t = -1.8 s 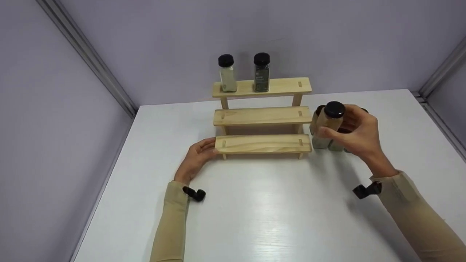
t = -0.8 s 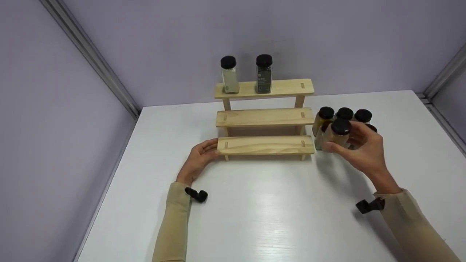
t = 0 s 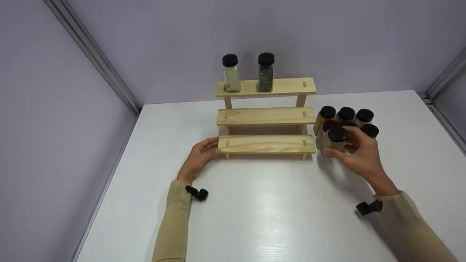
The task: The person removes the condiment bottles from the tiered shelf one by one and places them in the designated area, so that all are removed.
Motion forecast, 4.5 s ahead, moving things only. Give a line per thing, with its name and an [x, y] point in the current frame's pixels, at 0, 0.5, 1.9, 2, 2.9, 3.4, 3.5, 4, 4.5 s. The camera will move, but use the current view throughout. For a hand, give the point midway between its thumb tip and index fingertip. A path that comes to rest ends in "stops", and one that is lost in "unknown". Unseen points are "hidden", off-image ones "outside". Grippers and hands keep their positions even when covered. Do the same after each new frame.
black-capped spice bottle with tan powder: [333, 143] [331, 147] [329, 150] stops
right hand: [329, 141] [328, 146] [331, 147] [331, 147] [329, 130] [314, 109] [310, 106] [288, 88] [274, 77]

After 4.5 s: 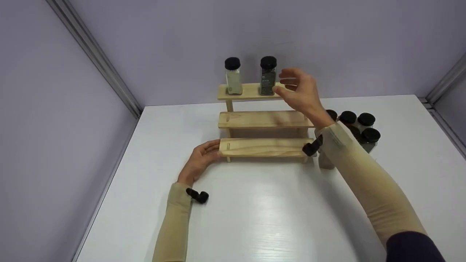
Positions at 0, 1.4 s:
right hand: [276, 81] [269, 70]

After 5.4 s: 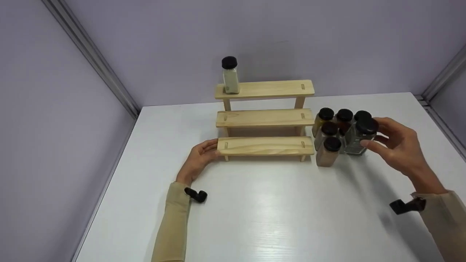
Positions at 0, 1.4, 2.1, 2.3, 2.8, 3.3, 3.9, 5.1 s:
black-capped spice bottle with dark green herbs: [360, 136] [351, 151] [347, 154] stops
right hand: [362, 133] [354, 149] [350, 152] [350, 151] [349, 152] [351, 151] [356, 146] [320, 118]

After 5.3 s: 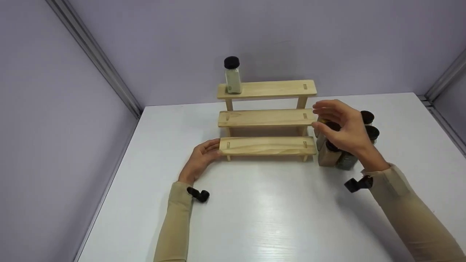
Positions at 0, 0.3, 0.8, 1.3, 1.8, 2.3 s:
right hand: [313, 114] [300, 109] [281, 97] [262, 93] [252, 84] [241, 77]

